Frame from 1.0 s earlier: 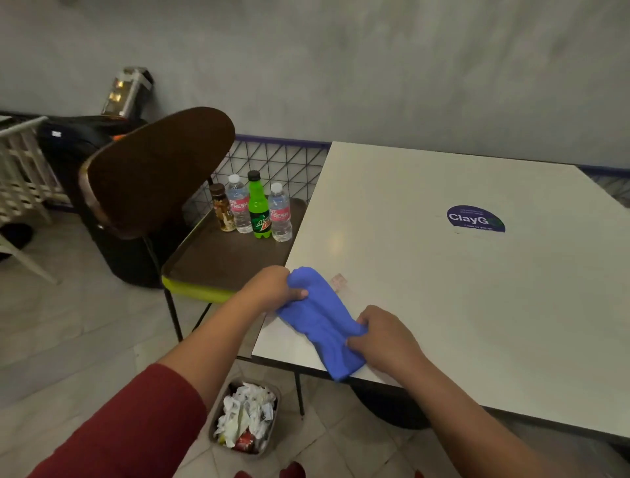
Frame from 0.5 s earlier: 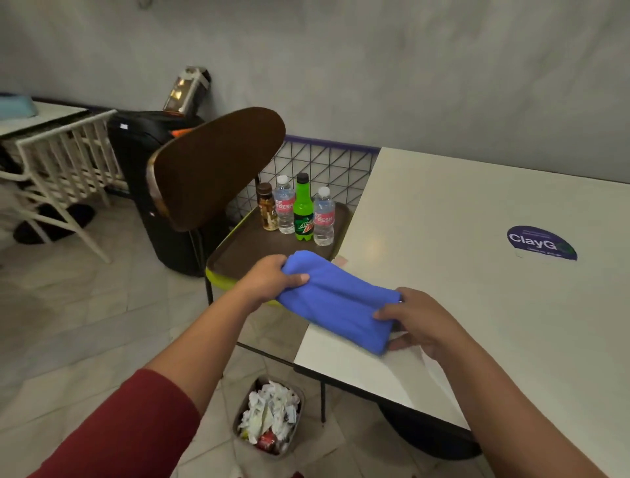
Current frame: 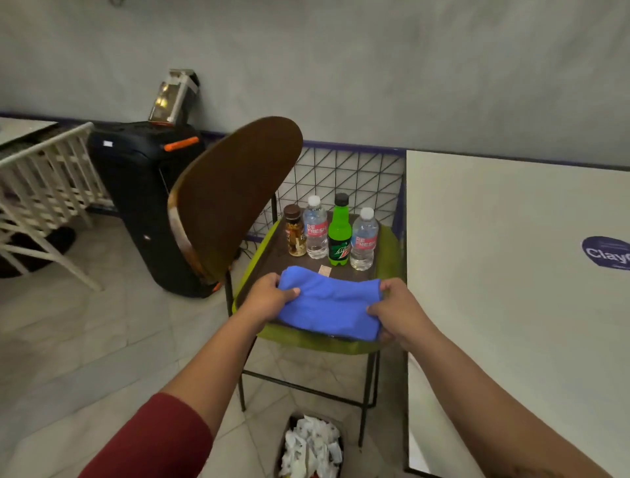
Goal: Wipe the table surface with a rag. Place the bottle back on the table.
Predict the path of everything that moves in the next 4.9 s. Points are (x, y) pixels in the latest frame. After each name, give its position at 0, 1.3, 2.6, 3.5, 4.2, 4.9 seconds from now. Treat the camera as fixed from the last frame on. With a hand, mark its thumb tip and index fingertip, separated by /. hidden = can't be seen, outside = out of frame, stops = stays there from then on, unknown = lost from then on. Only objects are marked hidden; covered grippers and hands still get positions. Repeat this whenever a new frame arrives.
blue rag: (330, 305) (304, 294) stops
green soda bottle: (340, 233) (340, 233) (352, 207) (556, 179) (565, 195) (564, 189)
clear water bottle with pink label: (364, 240) (364, 240) (375, 215) (608, 181) (602, 202) (596, 192)
left hand: (299, 287)/(289, 289) (324, 233)/(316, 205) (364, 172)/(365, 152) (592, 132)/(602, 104) (600, 155)/(608, 132) (591, 191)/(574, 160)
right hand: (370, 308)/(375, 294) (355, 244)/(374, 224) (382, 185)/(385, 176) outside outside (603, 194)/outside

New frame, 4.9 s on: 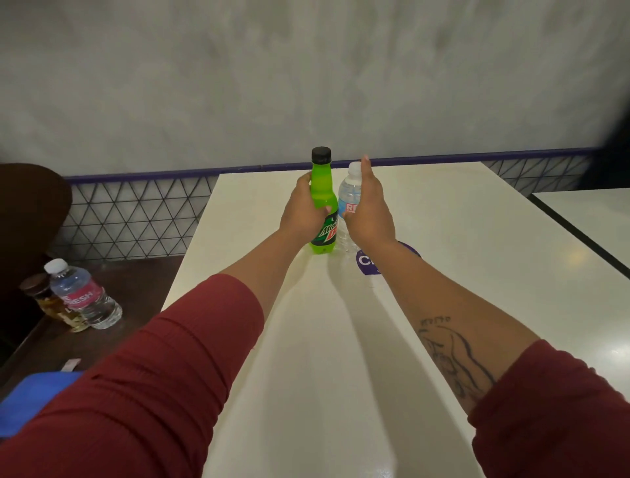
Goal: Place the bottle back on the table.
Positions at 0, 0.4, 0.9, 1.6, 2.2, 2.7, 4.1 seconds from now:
green soda bottle: (323, 203) (323, 202) (319, 221) stops
clear water bottle with pink label: (348, 202) (355, 203) (349, 232) stops
clear water bottle with pink label: (85, 296) (85, 296) (85, 296) (85, 296) (73, 295) (67, 304) (359, 227)
small brown coffee bottle: (54, 305) (54, 305) (54, 305) (54, 305) (59, 307) (55, 315) (331, 234)
left hand: (330, 205)/(314, 175) (324, 215)/(304, 185) (234, 246)/(232, 235) (18, 302)/(3, 279) (58, 302)/(49, 266) (55, 303)/(48, 276) (341, 219)/(325, 190)
right hand: (344, 205)/(366, 158) (343, 217)/(384, 181) (296, 254)/(307, 234) (63, 303)/(76, 262) (64, 300)/(59, 253) (58, 306)/(57, 267) (343, 214)/(368, 176)

